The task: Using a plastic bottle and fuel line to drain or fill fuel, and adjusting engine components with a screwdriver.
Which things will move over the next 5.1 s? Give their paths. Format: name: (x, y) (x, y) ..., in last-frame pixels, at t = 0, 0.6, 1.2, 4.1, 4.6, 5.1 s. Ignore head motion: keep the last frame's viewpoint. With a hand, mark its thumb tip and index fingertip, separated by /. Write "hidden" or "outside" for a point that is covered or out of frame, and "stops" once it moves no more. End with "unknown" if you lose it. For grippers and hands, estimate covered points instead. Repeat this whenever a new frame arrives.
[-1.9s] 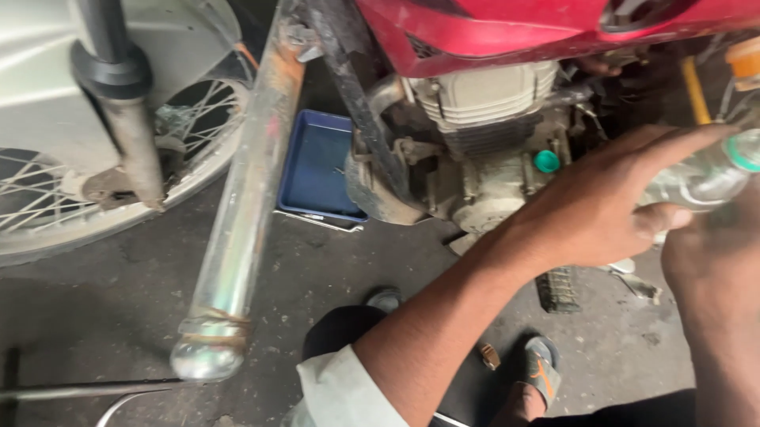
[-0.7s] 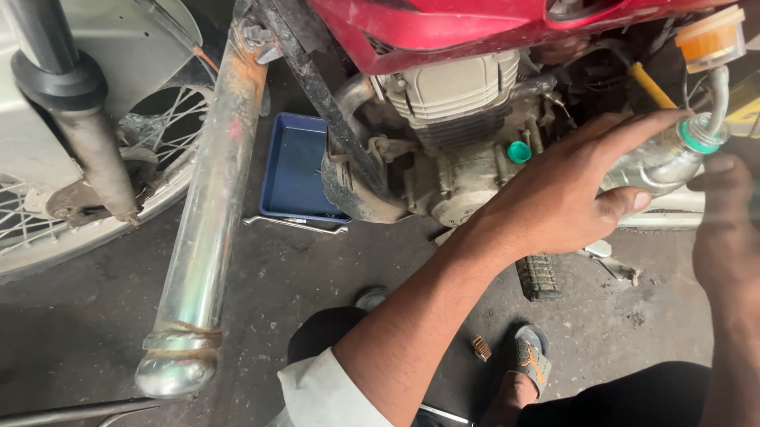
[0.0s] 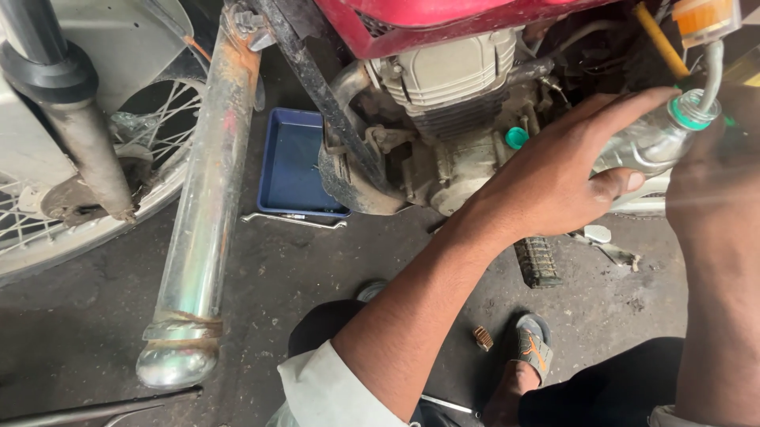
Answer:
clear plastic bottle: (647, 145) (640, 144) (636, 145) (637, 154) (635, 155) (634, 175)
left hand: (640, 184)/(675, 92) (637, 182)/(668, 88) (637, 181)/(667, 88) (636, 187)/(662, 102) (630, 185)/(659, 101) (627, 208)/(675, 130)
right hand: (703, 113)/(706, 94) (708, 117)/(697, 107) (697, 114)/(699, 108) unknown

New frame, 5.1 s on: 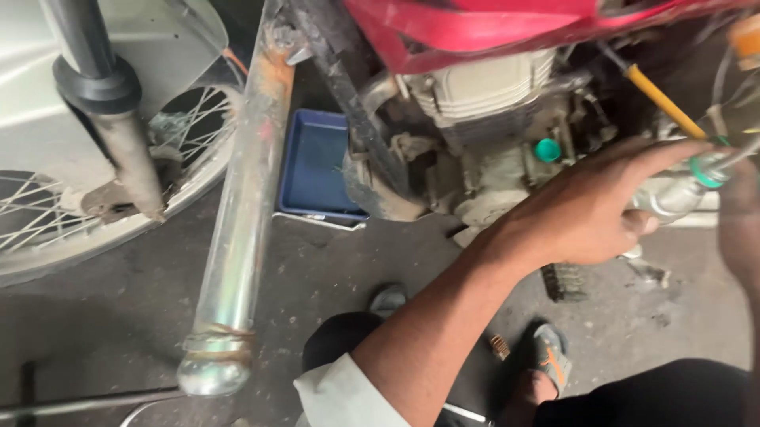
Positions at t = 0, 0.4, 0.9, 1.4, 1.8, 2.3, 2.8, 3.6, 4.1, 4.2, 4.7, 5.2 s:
clear plastic bottle: (667, 195) (666, 185) (677, 201) (677, 211) (682, 220) (684, 219) (685, 218) (683, 218) (613, 213) (618, 213) (650, 257) (644, 265)
teal bottle cap: (547, 149) (547, 149) (547, 149) (547, 149) (547, 149) (547, 149) (547, 149) (547, 149) (547, 149) (547, 149) (547, 149) (560, 159)
green and yellow screwdriver: hidden (719, 129) (683, 129) (731, 221) (728, 227) (740, 172) (742, 181) (727, 228) (700, 241) (695, 243) (671, 255) (680, 206)
left hand: (658, 228)/(715, 151) (661, 214)/(711, 130) (712, 216)/outside outside outside outside outside outside (751, 206)/(726, 172) (731, 190)/(704, 159) (741, 206)/(740, 190) (700, 189)/(706, 160)

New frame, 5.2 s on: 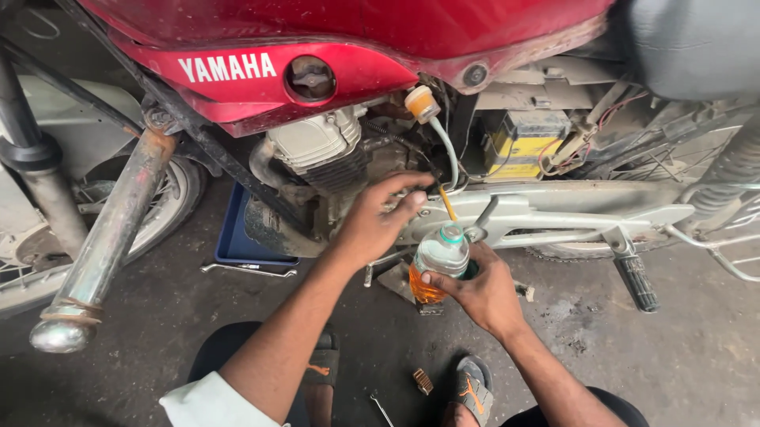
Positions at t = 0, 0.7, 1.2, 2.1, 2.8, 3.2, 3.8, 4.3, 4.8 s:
clear plastic bottle: (437, 263) (419, 317) (423, 305) (423, 324) (397, 347) (370, 344) hidden hidden hidden
teal bottle cap: (395, 194) (405, 202) (425, 255) (452, 289) (417, 329) (381, 336) hidden hidden hidden
green and yellow screwdriver: (452, 216) (442, 271) (448, 265) (408, 239) (402, 313) (384, 319) (426, 333) (455, 343) (506, 300)
left hand: (423, 201)/(432, 181) (409, 216)/(410, 180) (442, 270)/(443, 249) (441, 291)/(457, 278) (427, 301)/(447, 282) (400, 248)/(410, 231) (427, 137)/(422, 129) (426, 94)/(418, 88) (434, 101)/(416, 96)
right hand: (426, 280)/(446, 253) (408, 344)/(424, 303) (413, 327)/(433, 296) (423, 339)/(427, 310) (392, 374)/(397, 340) (365, 358)/(378, 336) (400, 370)/(405, 357) (445, 358)/(446, 349) (503, 319)/(497, 309)

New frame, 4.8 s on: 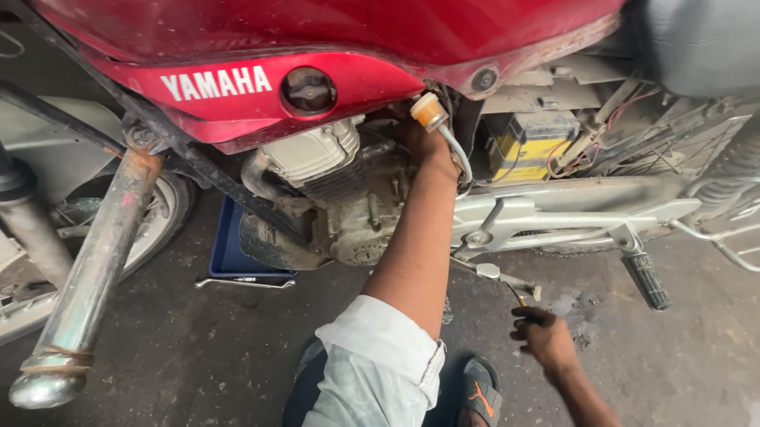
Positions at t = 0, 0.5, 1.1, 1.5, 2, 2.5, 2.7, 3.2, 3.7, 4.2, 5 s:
green and yellow screwdriver: (522, 305) (529, 314) (557, 319) (470, 276) (431, 298) (423, 269) (415, 247) (412, 264) (434, 280) (429, 268) (439, 223)
left hand: (451, 103)/(430, 97) (429, 132)/(405, 125) (434, 150)/(422, 136) (393, 196)/(420, 211) (427, 301)/(437, 291) (433, 287)/(448, 261) (416, 258)/(428, 233) (406, 279)/(424, 257) (421, 297)/(438, 254) (417, 285)/(427, 270) (433, 124)/(440, 117)
right hand: (521, 326)/(513, 314) (538, 341)/(527, 331) (623, 339)/(575, 317) (481, 321)/(460, 280) (464, 257)/(449, 250) (525, 267)/(519, 243) (447, 277)/(441, 252) (453, 282)/(444, 261) (447, 304)/(439, 287) (422, 288)/(423, 259) (442, 269)/(449, 227)

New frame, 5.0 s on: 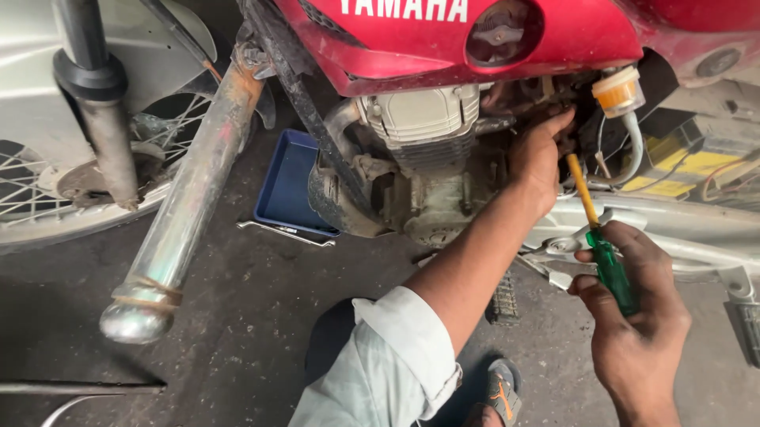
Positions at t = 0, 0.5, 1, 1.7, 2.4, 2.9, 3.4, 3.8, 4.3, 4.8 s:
green and yellow screwdriver: (593, 225) (600, 198) (592, 178) (598, 176) (596, 173) (591, 173) (592, 165) (599, 169) (601, 173) (606, 176)
left hand: (573, 110)/(575, 104) (571, 115)/(574, 106) (554, 103)/(562, 95) (551, 101)/(562, 93) (561, 105)/(554, 97) (562, 117)/(556, 94) (566, 121)/(552, 95) (571, 124)/(557, 102) stops
right hand: (585, 278)/(605, 233) (600, 245)/(606, 218) (598, 217)/(597, 202) (608, 210)/(616, 189) (615, 198)/(614, 189) (601, 201)/(611, 191) (598, 191)/(615, 177) (595, 194)/(619, 185) (631, 206)/(614, 217) (650, 222)/(635, 234)

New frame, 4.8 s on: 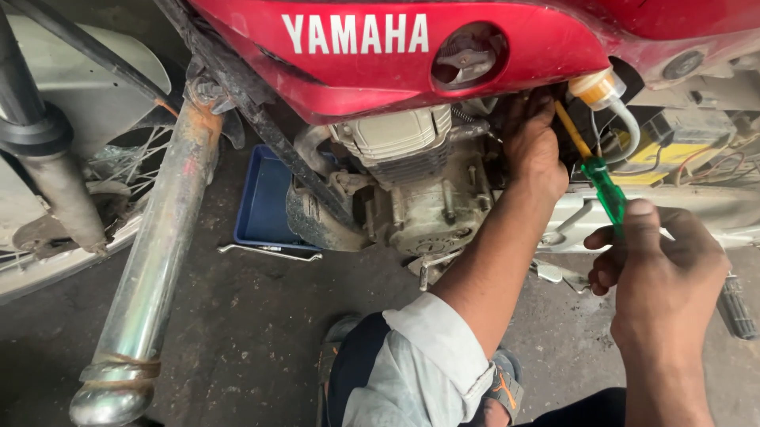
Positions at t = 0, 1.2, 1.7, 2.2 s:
right hand: (638, 204)/(624, 216) (655, 212)/(618, 225) (611, 209)/(638, 190) (616, 211)/(620, 212)

